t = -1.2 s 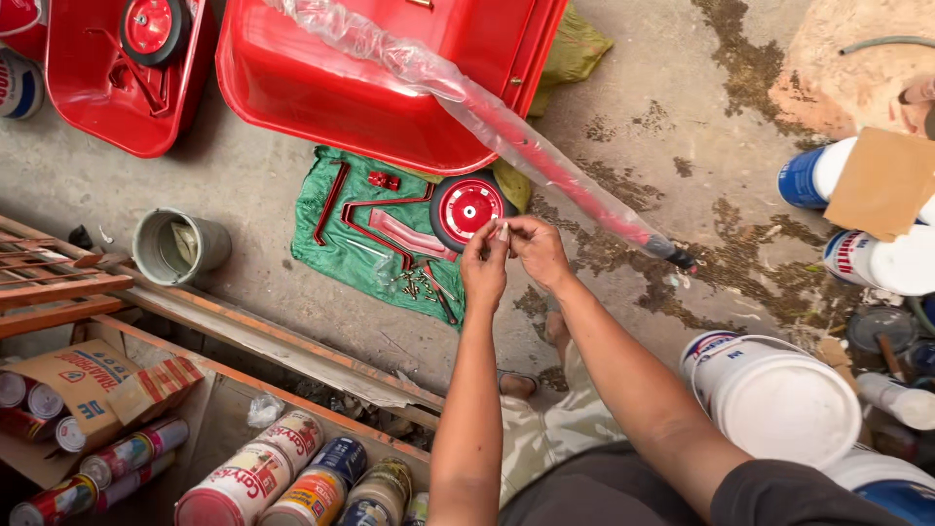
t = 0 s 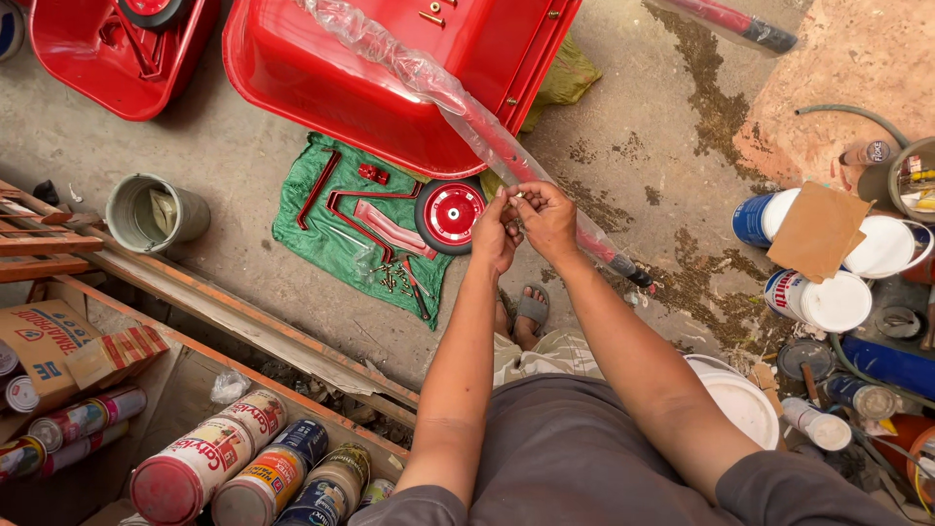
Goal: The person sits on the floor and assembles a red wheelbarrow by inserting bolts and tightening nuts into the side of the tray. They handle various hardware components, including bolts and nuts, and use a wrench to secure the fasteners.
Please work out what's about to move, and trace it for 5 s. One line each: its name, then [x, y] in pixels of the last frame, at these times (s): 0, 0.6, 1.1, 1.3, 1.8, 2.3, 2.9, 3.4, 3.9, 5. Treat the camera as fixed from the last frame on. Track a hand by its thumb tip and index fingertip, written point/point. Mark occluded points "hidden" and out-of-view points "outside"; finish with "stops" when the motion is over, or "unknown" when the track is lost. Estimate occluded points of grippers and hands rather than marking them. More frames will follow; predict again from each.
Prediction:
small brass bolt: [516, 196] [508, 189] [502, 189] [500, 193] [502, 187] [499, 184] [504, 190] [503, 185] [503, 181] [508, 189]
left hand: [505, 197]/[516, 195] [508, 194]/[509, 188] [501, 191]/[504, 188] [495, 191]/[497, 188] [495, 188]/[496, 181] [491, 182]/[491, 178] [495, 191]/[494, 190] [494, 186]/[494, 186] [495, 183]/[496, 184] [499, 191]/[503, 191]
right hand: [515, 206]/[518, 195] [506, 198]/[506, 186] [504, 196]/[511, 190] [506, 193]/[513, 188] [500, 179]/[515, 163] [506, 180]/[519, 155] [506, 174]/[513, 151] [504, 171]/[506, 162] [506, 174]/[506, 163] [518, 189]/[527, 171]

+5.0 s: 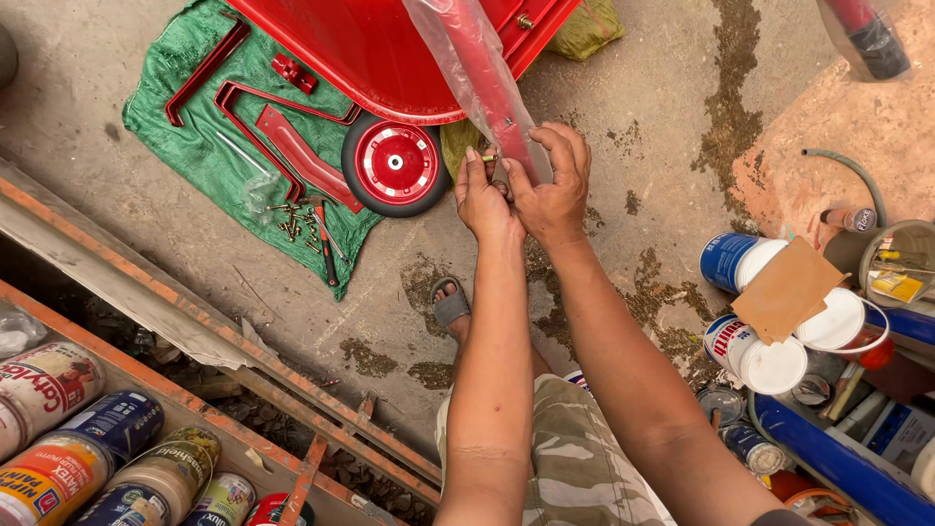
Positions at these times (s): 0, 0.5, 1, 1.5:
left hand: [473, 157]/[478, 158] [470, 135]/[476, 140] [478, 119]/[480, 117] [475, 122]/[477, 122]
right hand: [508, 167]/[532, 143] [499, 150]/[525, 123] [495, 140]/[515, 106] [501, 141]/[518, 98]

